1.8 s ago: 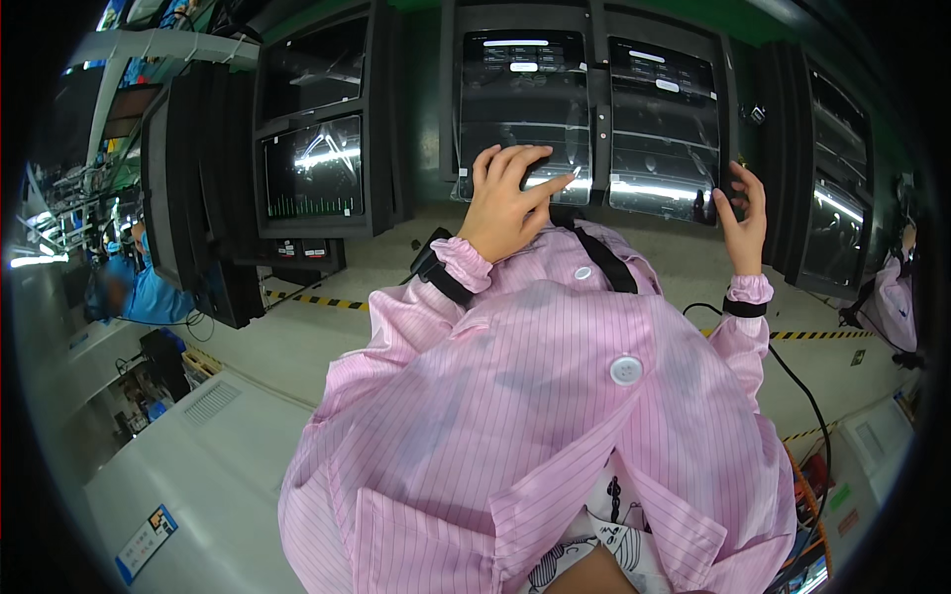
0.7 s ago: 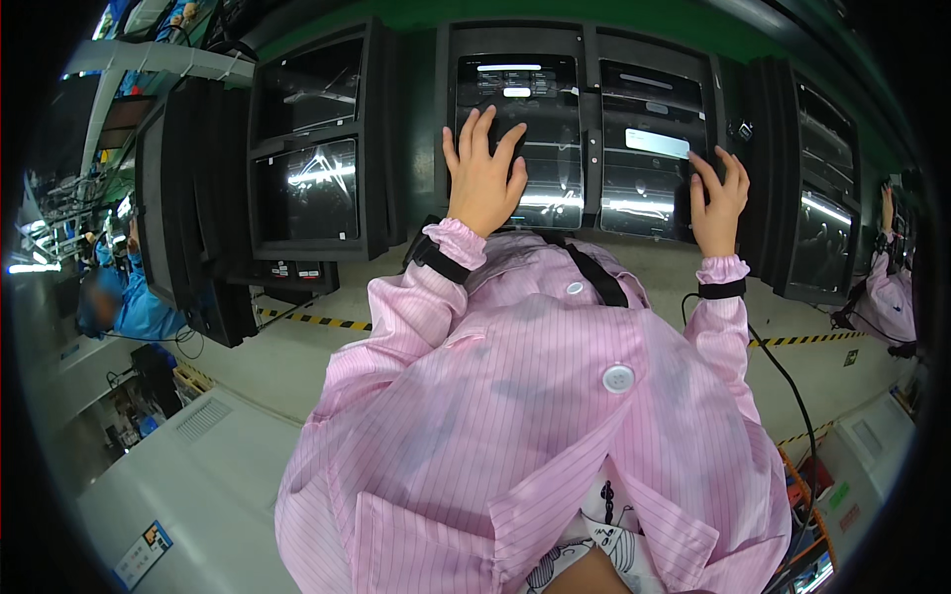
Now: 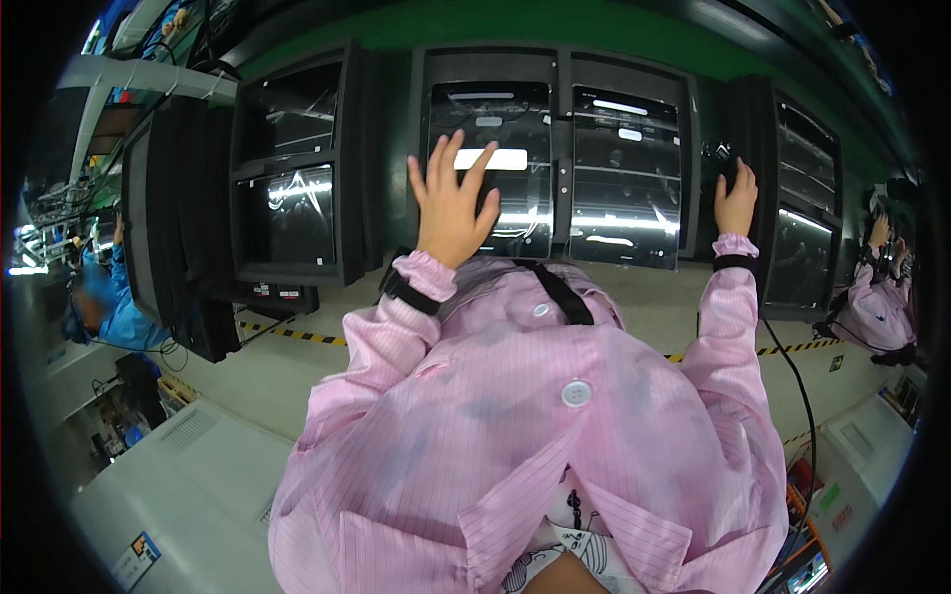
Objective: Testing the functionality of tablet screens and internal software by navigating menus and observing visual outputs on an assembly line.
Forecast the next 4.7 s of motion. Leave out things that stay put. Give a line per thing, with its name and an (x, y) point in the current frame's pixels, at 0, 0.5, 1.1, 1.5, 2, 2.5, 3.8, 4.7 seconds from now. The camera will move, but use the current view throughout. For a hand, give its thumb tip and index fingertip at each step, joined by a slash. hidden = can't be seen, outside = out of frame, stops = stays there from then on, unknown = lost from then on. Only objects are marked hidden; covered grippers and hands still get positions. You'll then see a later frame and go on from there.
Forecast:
black foam two-slot tray: (562, 148) (562, 148) (569, 136) (568, 57) outside (559, 11) stops
black tablet with protective film: (489, 166) (491, 166) (496, 133) (494, 50) outside (502, 8) stops
black tablet with protective film: (626, 174) (626, 174) (633, 143) (641, 65) (616, 7) (614, 20) stops
black tablet with protective film: hidden hidden hidden (635, 159) (635, 159) (635, 159) (643, 179) (635, 181)
small yellow test card: hidden hidden hidden hidden (702, 199) (738, 194) (703, 257) (666, 273)
left hand: (491, 192)/(493, 146) (485, 255)/(444, 173) (433, 186)/(405, 172) (429, 96)/(402, 74) (497, 15)/outside (589, 200)/(579, 156) (592, 184)/(579, 155) (648, 265)/(666, 231)
right hand: (724, 176)/(739, 158) (715, 162)/(740, 148) (687, 213)/(701, 209) (727, 144)/(724, 131) (706, 215)/(713, 208) (732, 200)/(733, 205) (695, 253)/(694, 251) (680, 264)/(681, 258)

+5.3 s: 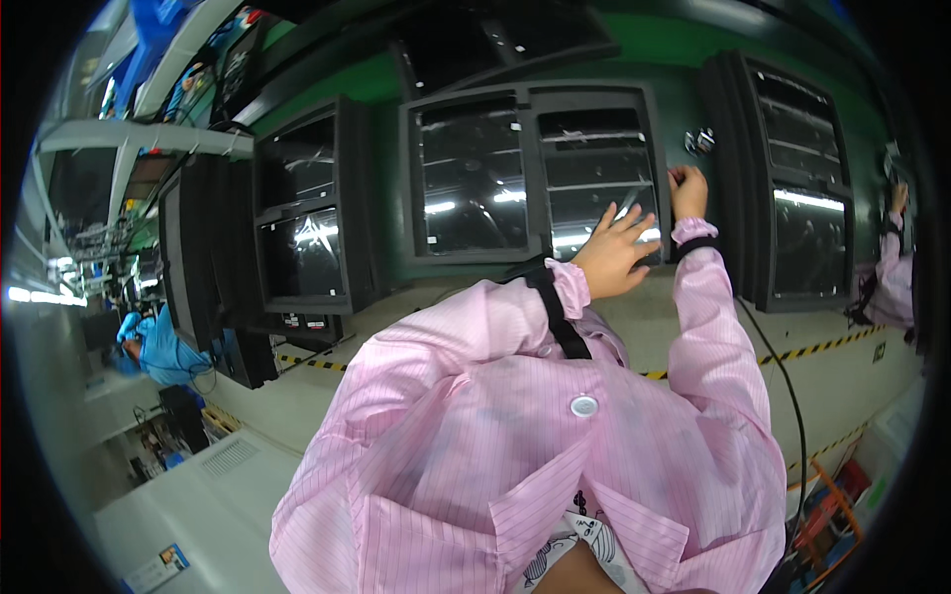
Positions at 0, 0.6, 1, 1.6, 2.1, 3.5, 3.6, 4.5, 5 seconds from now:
black foam two-slot tray: (498, 40) (492, 28) (339, 68) stops
black tablet with protective film: (449, 49) (439, 37) (407, 47) hidden hidden hidden hidden hidden hidden
black tablet with protective film: (550, 28) (536, 16) (499, 26) hidden hidden hidden hidden hidden hidden
black tablet with protective film: (471, 175) (471, 175) (471, 175) (474, 178) (461, 178) (473, 206) stops
small yellow test card: (673, 174) (688, 199) (690, 237) (518, 198) (528, 192) (529, 297) (529, 294) (528, 291) hidden
left hand: (644, 276)/(656, 242) (466, 86)/(460, 67) (512, 199)/(521, 159) (457, 223)/(419, 187) (491, 243)/(495, 191) (510, 288)/(525, 253) (516, 294)/(525, 253) (511, 286)/(522, 257) (578, 271)/(589, 225)
right hand: (666, 172)/(673, 174) (682, 199)/(690, 199) (698, 223)/(702, 225) (515, 202)/(524, 197) (536, 170)/(540, 172) (532, 285)/(529, 288) (535, 282)/(532, 282) (532, 288)/(537, 282) (677, 264)/(682, 242)

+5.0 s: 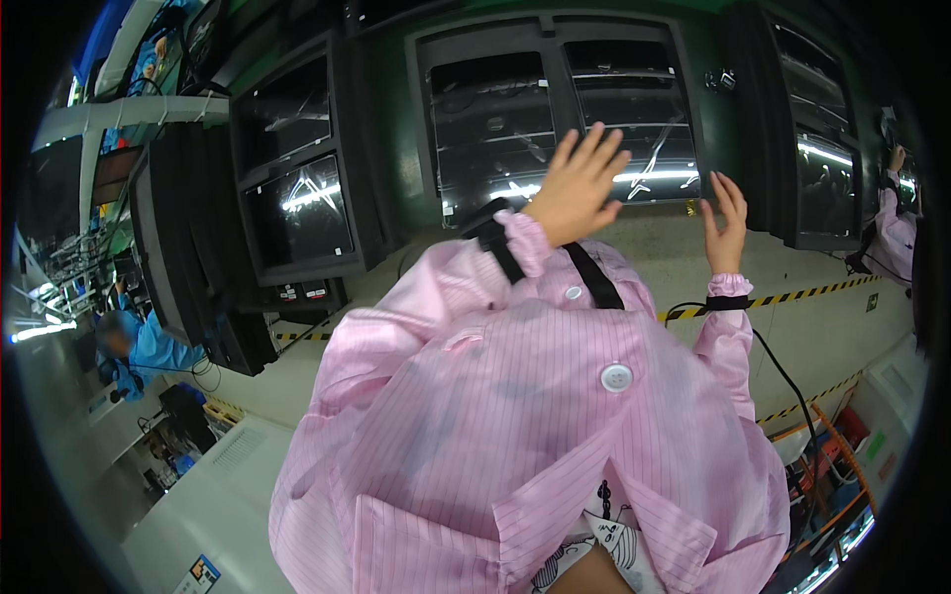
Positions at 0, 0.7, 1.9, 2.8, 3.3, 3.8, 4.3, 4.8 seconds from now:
left hand: (617, 204)/(629, 156) (636, 207)/(655, 166) (552, 66)/(537, 49) (511, 166)/(495, 93) (461, 155)/(433, 123) (468, 132)/(437, 99) (456, 166)/(431, 136) (453, 179)/(434, 140)
right hand: (708, 200)/(713, 177) (686, 207)/(695, 177) (656, 81)/(677, 68) (686, 132)/(713, 101) (672, 141)/(699, 95) (693, 145)/(715, 124) (656, 170)/(702, 132) (670, 165)/(706, 136)

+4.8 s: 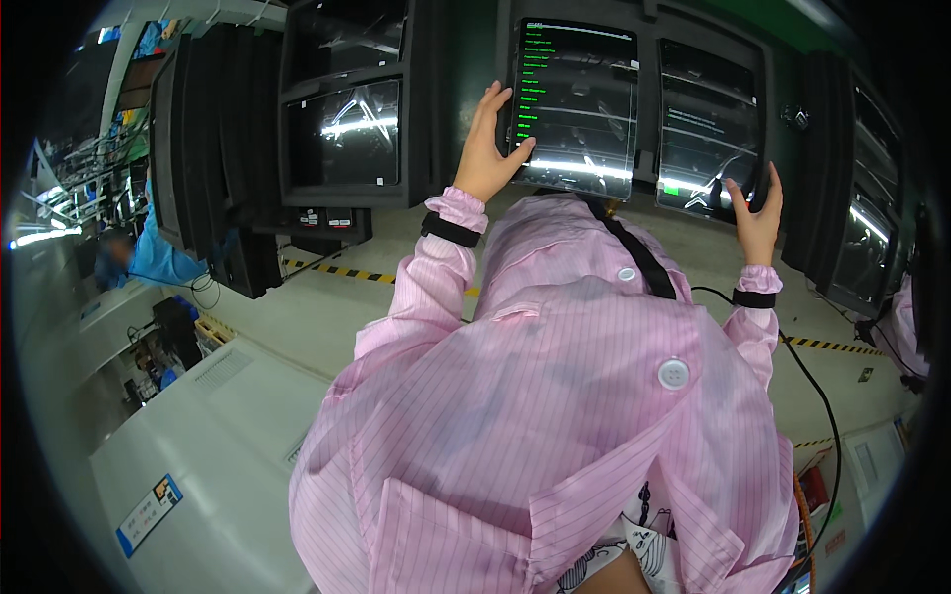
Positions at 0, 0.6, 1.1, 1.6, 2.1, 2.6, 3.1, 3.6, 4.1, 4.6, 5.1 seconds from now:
small yellow test card: hidden hidden (616, 207) (611, 208) (631, 247) (770, 179) (776, 172) stops
left hand: (520, 135)/(510, 91) (529, 138)/(512, 101) (520, 139)/(511, 99) (592, 213)/(615, 185) (618, 185)/(623, 140) (697, 214)/(719, 185) (706, 217)/(731, 188) (715, 222)/(733, 189) (713, 221)/(733, 187) (616, 184)/(614, 131) (604, 179)/(607, 114)
right hand: (732, 181)/(770, 164) (739, 178)/(756, 172) (719, 206)/(722, 200) (618, 205)/(609, 203) (640, 245)/(635, 250) (776, 181)/(776, 184) (721, 225)/(711, 226) (731, 225)/(742, 204) (732, 227)/(742, 205) (710, 211)/(718, 182) (719, 208)/(747, 177)

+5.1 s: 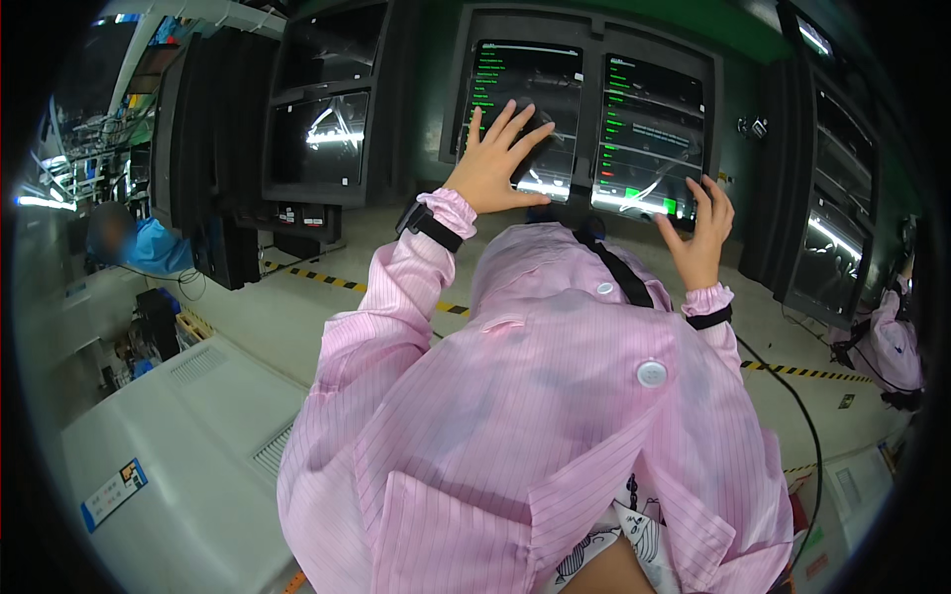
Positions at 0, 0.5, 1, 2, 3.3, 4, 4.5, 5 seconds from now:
left hand: (545, 186)/(547, 125) (516, 79)/(522, 60) (514, 142)/(523, 123) (513, 181)/(525, 150) (481, 129)/(487, 95) (518, 145)/(536, 116) (548, 164)/(547, 113) unknown
right hand: (663, 214)/(691, 182) (687, 205)/(713, 186) (699, 202)/(721, 188) (694, 213)/(710, 199) (704, 110)/(695, 95) (715, 193)/(720, 177) (718, 141)/(723, 114) (716, 133)/(719, 115)

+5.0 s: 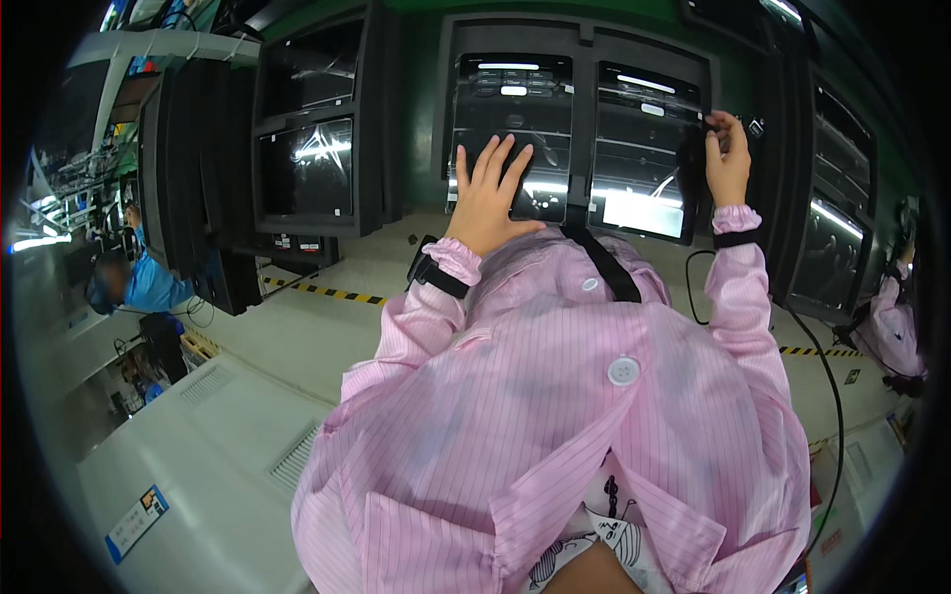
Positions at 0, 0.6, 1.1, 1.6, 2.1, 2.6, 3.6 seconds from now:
black foam two-slot tray: (582, 116) (582, 116) (582, 116) (582, 116) (582, 116) (582, 116) (603, 84)
black tablet with protective film: (510, 135) (509, 134) (505, 101) (505, 101) (505, 101) (505, 101) (511, 84)
black tablet with protective film: (645, 150) (645, 150) (645, 150) (645, 150) (645, 150) (652, 135) (690, 92)
right hand: (710, 134)/(712, 116) (689, 217)/(713, 185) (665, 179)/(676, 156) (677, 167)/(685, 145) (712, 166)/(709, 151) (740, 123)/(762, 115) (752, 159)/(760, 139)

